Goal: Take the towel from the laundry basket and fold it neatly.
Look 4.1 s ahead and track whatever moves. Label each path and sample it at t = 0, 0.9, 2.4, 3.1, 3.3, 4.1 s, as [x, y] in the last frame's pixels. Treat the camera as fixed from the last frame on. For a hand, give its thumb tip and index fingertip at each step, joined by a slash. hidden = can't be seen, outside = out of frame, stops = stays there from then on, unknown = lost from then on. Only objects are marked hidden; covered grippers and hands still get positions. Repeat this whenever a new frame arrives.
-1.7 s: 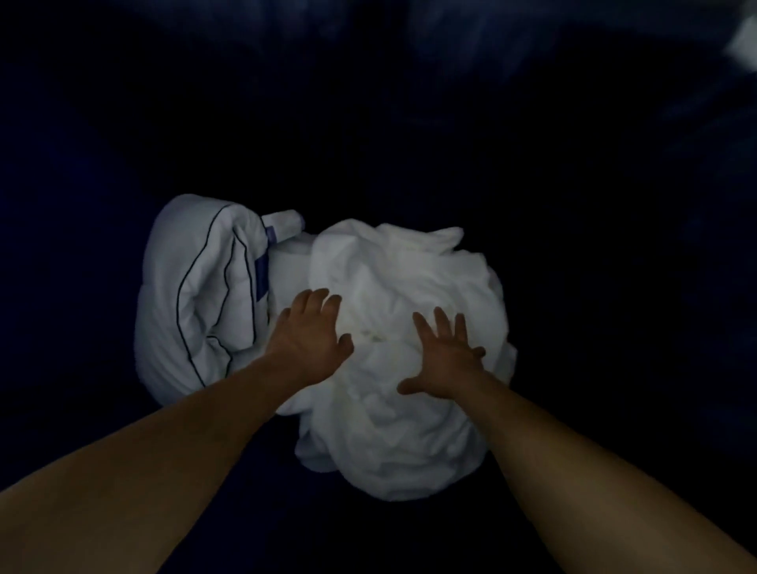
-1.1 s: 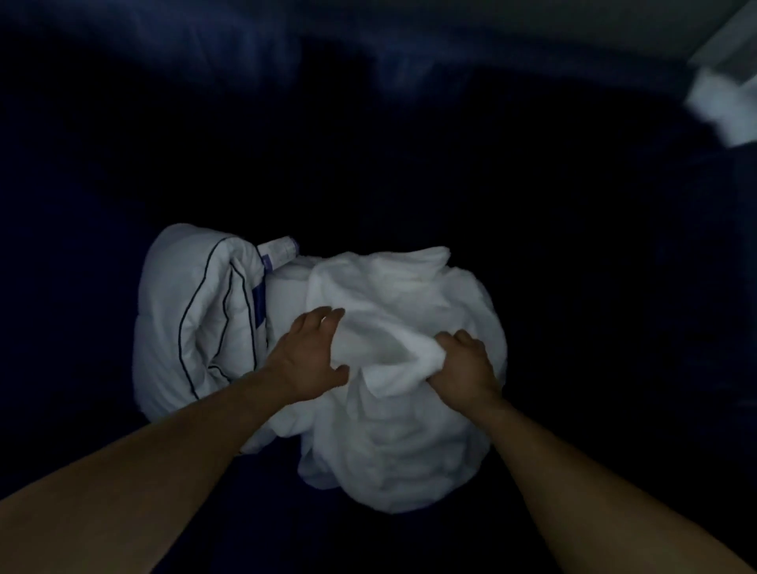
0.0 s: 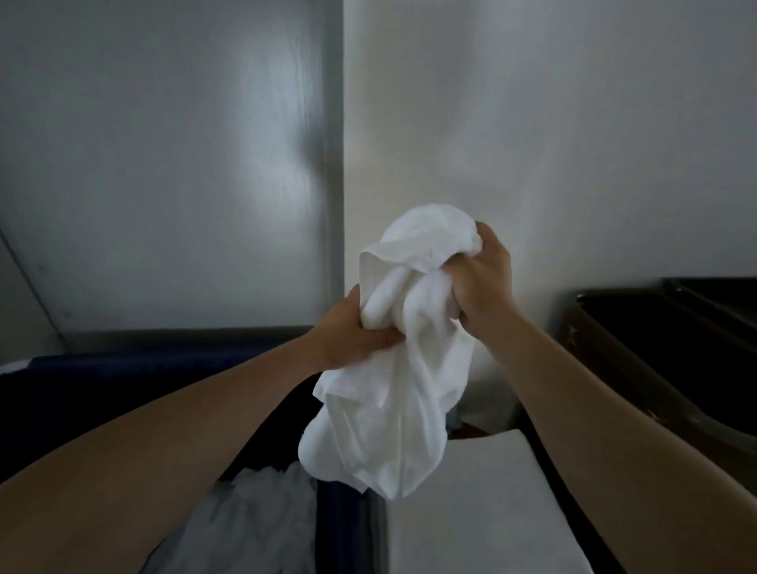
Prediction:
white towel: [396, 355] [512, 466] [508, 533] [559, 443] [571, 467] [623, 485]
left hand: [404, 333]/[388, 288] [504, 361]/[508, 364] [490, 552]/[464, 543] [570, 290]/[556, 320] [589, 352]/[571, 353] [577, 373]/[569, 376]
right hand: [434, 256]/[443, 233] [534, 377]/[538, 381] [517, 441]/[523, 447] [553, 335]/[575, 316] [584, 356]/[603, 345] [713, 359]/[715, 334]

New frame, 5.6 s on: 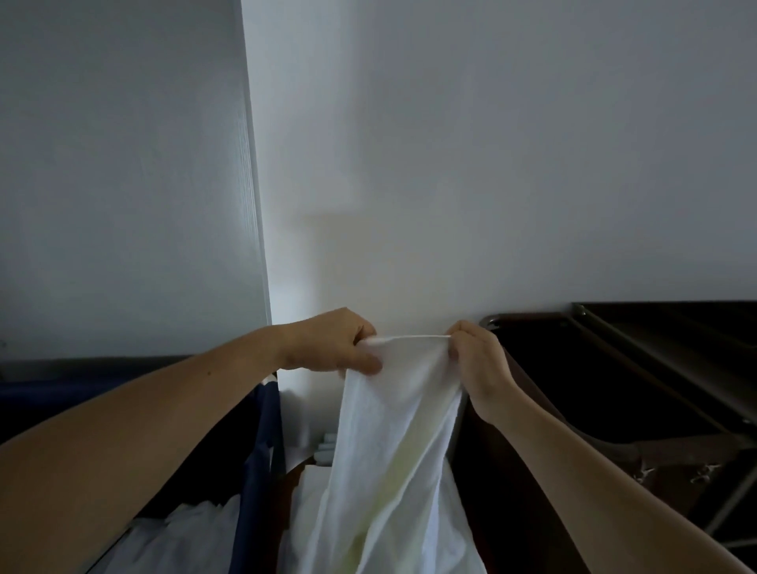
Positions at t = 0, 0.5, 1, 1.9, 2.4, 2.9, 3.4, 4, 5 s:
white towel: [393, 471] [393, 469] [397, 467] [389, 467] [388, 448] [376, 387] [399, 349] [403, 395] [374, 406]
left hand: [380, 365]/[367, 365] [403, 339]/[410, 334] [397, 333]/[415, 343] [387, 334]/[403, 337] [389, 301]/[397, 303] [402, 186]/[407, 190] [321, 92]/[327, 95] [298, 182]/[303, 185] [236, 219]/[241, 213]
right hand: [452, 350]/[447, 356] [420, 341]/[416, 341] [409, 346]/[414, 350] [400, 327]/[410, 338] [402, 336]/[412, 343] [407, 320]/[404, 328] [506, 272]/[504, 274] [527, 339]/[525, 354] [532, 349]/[526, 346]

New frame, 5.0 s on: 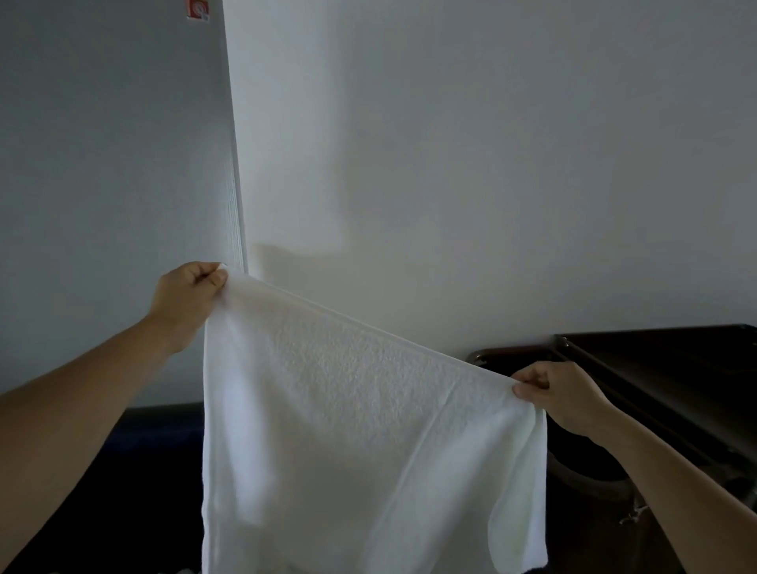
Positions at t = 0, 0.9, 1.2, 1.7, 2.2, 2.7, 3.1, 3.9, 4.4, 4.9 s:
white towel: [361, 456] [374, 456] [373, 460] [372, 493] [364, 462] [373, 445] [369, 492] [384, 515] [381, 511] [356, 409]
left hand: [221, 271]/[226, 265] [260, 260]/[267, 256] [251, 277]/[256, 267] [401, 377]/[376, 391] [329, 317]/[306, 335] [316, 309]/[302, 327] [268, 343]/[261, 348] [402, 364]/[400, 389] [391, 366]/[391, 372] [334, 243]/[349, 220]
right hand: [514, 388]/[508, 385] [515, 439]/[505, 416] [518, 416]/[515, 414] [390, 374]/[388, 371] [463, 382]/[467, 391] [512, 325]/[498, 336] [501, 360]/[501, 369] [416, 376]/[413, 397] [411, 372]/[384, 383] [411, 382]/[412, 346]

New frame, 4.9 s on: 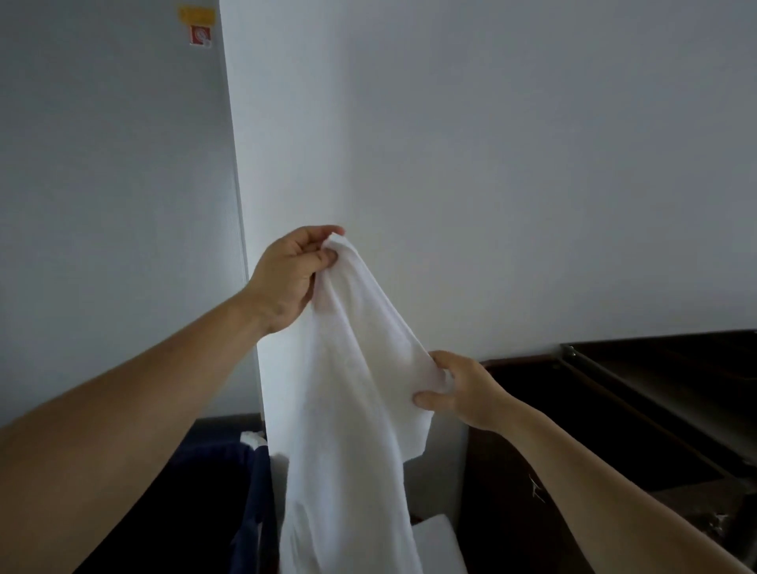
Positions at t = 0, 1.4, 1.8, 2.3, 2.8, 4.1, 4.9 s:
white towel: [355, 426] [312, 468] [319, 439] [346, 330] [352, 353] [354, 384] [377, 327]
left hand: [330, 259]/[344, 236] [290, 277]/[300, 258] [244, 267]/[250, 249] [198, 176]/[199, 160] [200, 203]/[196, 181] [226, 211]/[225, 224] [234, 201]/[237, 198]
right hand: [411, 397]/[412, 360] [347, 539]/[356, 476] [409, 431]/[444, 428] [440, 176]/[474, 175] [446, 200]/[458, 208] [462, 189]/[470, 198] [471, 200]/[478, 202]

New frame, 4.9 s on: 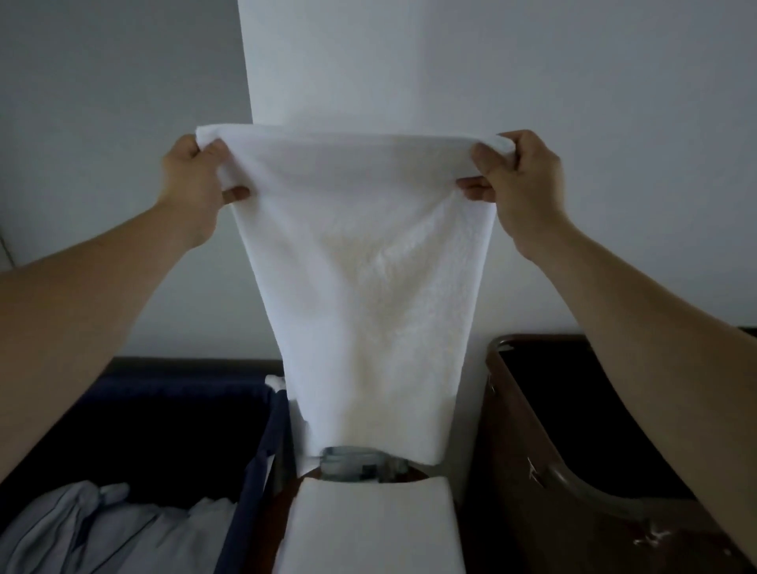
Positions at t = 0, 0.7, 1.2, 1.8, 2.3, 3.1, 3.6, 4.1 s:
white towel: [364, 290] outside outside outside [374, 521] [372, 555] [361, 569] [364, 571]
left hand: [223, 148]/[225, 145] outside/[146, 554] outside [303, 518]/[302, 526] [306, 461]/[308, 468] outside outside outside
right hand: [478, 150]/[485, 152] outside outside [442, 526]/[449, 531] [449, 466]/[451, 470] [454, 567]/outside outside outside

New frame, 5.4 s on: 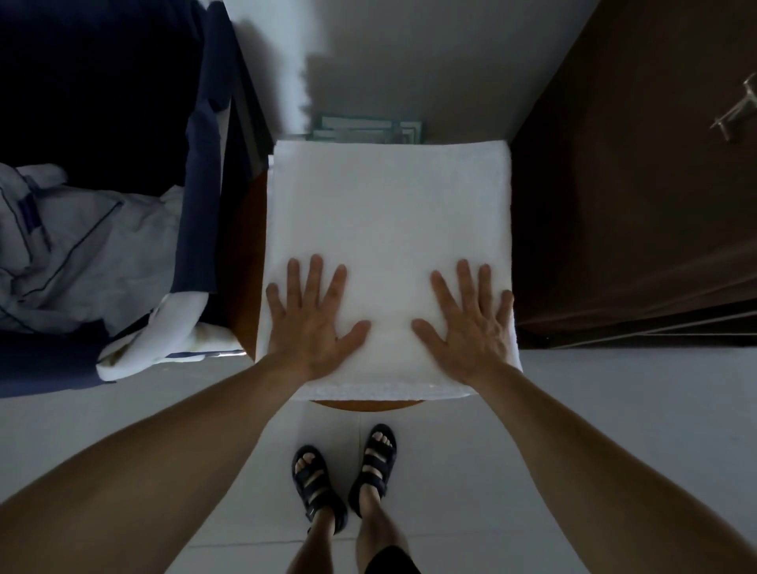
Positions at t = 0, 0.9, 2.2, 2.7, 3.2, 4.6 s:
white towel: hidden hidden [176, 291] [168, 279] outside [380, 191]
left hand: [364, 321]/[337, 266] [313, 222]/[285, 162] [146, 260]/[141, 240] [117, 249]/[124, 232] outside [308, 113]/[362, 49]
right hand: [418, 318]/[441, 271] [365, 254]/[385, 196] [181, 315]/[185, 271] [187, 272]/[193, 262] outside [367, 155]/[413, 74]

